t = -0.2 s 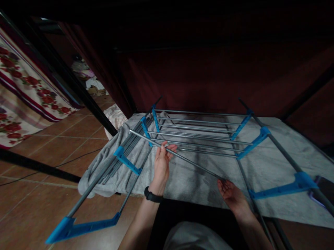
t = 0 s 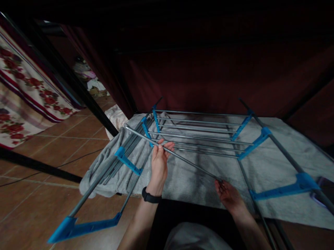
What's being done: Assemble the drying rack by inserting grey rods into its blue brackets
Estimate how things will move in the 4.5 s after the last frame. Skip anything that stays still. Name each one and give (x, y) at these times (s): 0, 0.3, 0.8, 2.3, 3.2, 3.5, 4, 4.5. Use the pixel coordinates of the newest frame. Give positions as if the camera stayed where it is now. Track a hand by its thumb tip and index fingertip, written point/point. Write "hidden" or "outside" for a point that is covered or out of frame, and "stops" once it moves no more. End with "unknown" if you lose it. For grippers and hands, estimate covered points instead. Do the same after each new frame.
grey metal rod: (173, 153) (171, 151) (166, 147) (180, 119) (196, 172) (190, 176) (191, 179) (194, 178)
left hand: (162, 143)/(163, 142) (172, 148)/(172, 146) (182, 155)/(180, 150) (189, 168)/(188, 160) (164, 186)/(176, 176) (162, 186)/(175, 176) (162, 183)/(170, 180) (159, 186)/(169, 181)
right hand: (221, 183)/(224, 181) (217, 182)/(220, 181) (211, 182)/(212, 180) (203, 184)/(202, 185) (216, 172)/(216, 170) (221, 171)/(221, 169) (222, 175)/(221, 175) (226, 174)/(224, 175)

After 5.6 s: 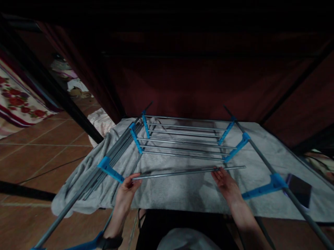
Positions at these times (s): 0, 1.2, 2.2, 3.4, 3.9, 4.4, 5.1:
grey metal rod: (188, 172) (183, 165) (180, 155) (186, 136) stops
left hand: (142, 179)/(140, 176) (138, 183)/(138, 180) (137, 165)/(137, 163) (141, 124)/(141, 128) (144, 122)/(144, 130) (141, 133)/(143, 134) (128, 131)/(132, 129)
right hand: (219, 167)/(221, 169) (224, 144)/(225, 149) (225, 140)/(227, 144) (215, 142)/(214, 141) (170, 135)/(165, 130) (168, 132)/(162, 130) (161, 132)/(161, 131)

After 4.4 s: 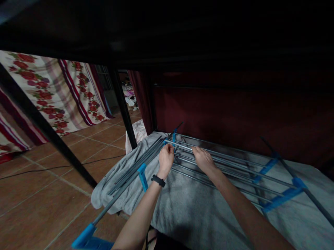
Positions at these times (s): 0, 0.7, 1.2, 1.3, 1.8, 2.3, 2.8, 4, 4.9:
grey metal rod: (217, 160) (217, 160) (217, 160) (218, 160) (217, 161) (219, 161) (220, 161) (222, 150) (222, 150)
drying rack frame with blue brackets: (211, 175) (211, 174) (210, 172) (210, 173) (209, 173) (209, 175) (209, 175) (208, 176) (215, 164)
left hand: (172, 148)/(173, 149) (163, 144)/(165, 143) (164, 144)/(165, 143) (164, 143)/(165, 143) (164, 143)/(165, 145) (162, 144)/(163, 145) (162, 146)/(163, 144) (165, 145)/(163, 144) (171, 136)/(171, 136)
right hand: (197, 153)/(190, 149) (190, 152)/(189, 150) (172, 143)/(168, 142) (171, 143)/(167, 141) (169, 142)/(168, 143) (167, 145)/(166, 147) (168, 149)/(166, 149) (224, 162)/(223, 151) unknown

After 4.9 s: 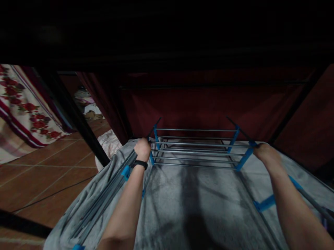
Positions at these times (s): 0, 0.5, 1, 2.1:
left hand: (146, 143)/(147, 143) (148, 144)/(150, 144) (167, 191)/(171, 181) (157, 247)/(167, 234)

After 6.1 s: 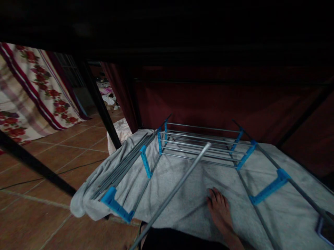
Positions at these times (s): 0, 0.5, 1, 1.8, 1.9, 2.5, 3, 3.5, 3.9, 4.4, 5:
grey metal rod: hidden (189, 215) (213, 205) (204, 198) (204, 196) (194, 193) (191, 193) (198, 195) (202, 197) stops
right hand: (210, 200)/(209, 191) (210, 201)/(209, 191) (219, 200)/(217, 197) (220, 206)/(217, 205) (219, 206)/(215, 206) (224, 206)/(219, 196) (224, 207)/(218, 198) (222, 208)/(217, 202) (224, 210)/(221, 204) stops

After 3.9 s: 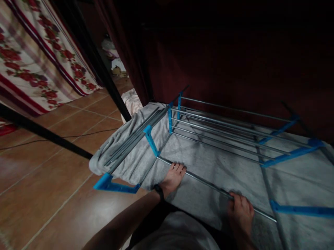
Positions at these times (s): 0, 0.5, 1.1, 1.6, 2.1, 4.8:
right hand: (231, 202)/(229, 195) (231, 202)/(229, 195) (232, 202)/(230, 195) (232, 201)/(230, 194) (232, 201)/(230, 195) (259, 199)/(255, 197)

